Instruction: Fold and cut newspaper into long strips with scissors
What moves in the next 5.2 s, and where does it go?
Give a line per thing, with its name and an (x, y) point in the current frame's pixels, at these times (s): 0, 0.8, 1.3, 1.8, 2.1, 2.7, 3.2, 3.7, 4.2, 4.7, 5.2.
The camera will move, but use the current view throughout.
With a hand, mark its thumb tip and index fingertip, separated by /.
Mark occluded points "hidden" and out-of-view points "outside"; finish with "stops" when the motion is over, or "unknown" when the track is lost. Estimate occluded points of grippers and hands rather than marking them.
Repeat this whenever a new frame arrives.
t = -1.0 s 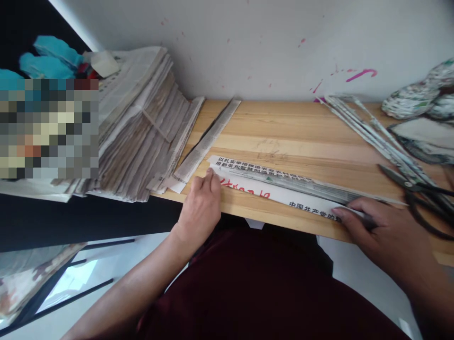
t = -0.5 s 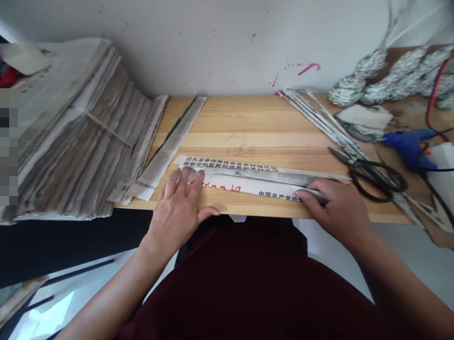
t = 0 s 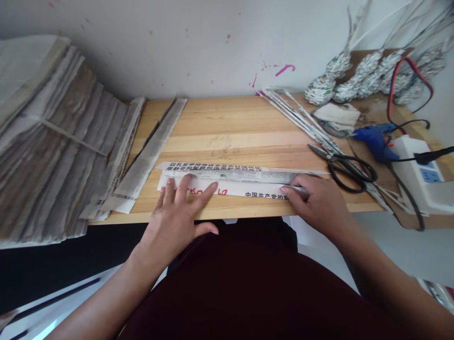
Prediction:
left hand: (217, 228)/(215, 184) (223, 224)/(217, 182) (221, 219)/(229, 187) (224, 219)/(228, 185) (224, 220)/(229, 185) (222, 217)/(231, 187) (221, 215)/(225, 184) (220, 214)/(228, 184) (219, 215)/(231, 187) (227, 220)/(236, 186) (223, 217)/(236, 186)
right hand: (285, 187)/(293, 193) (294, 192)/(301, 196) (299, 202)/(301, 210) (297, 189)/(308, 204) (295, 190)/(301, 199) (283, 200)/(278, 193) (285, 202)/(279, 200) (274, 191)/(286, 201) (295, 194)/(308, 205) (297, 180)/(312, 188) (298, 178)/(313, 189)

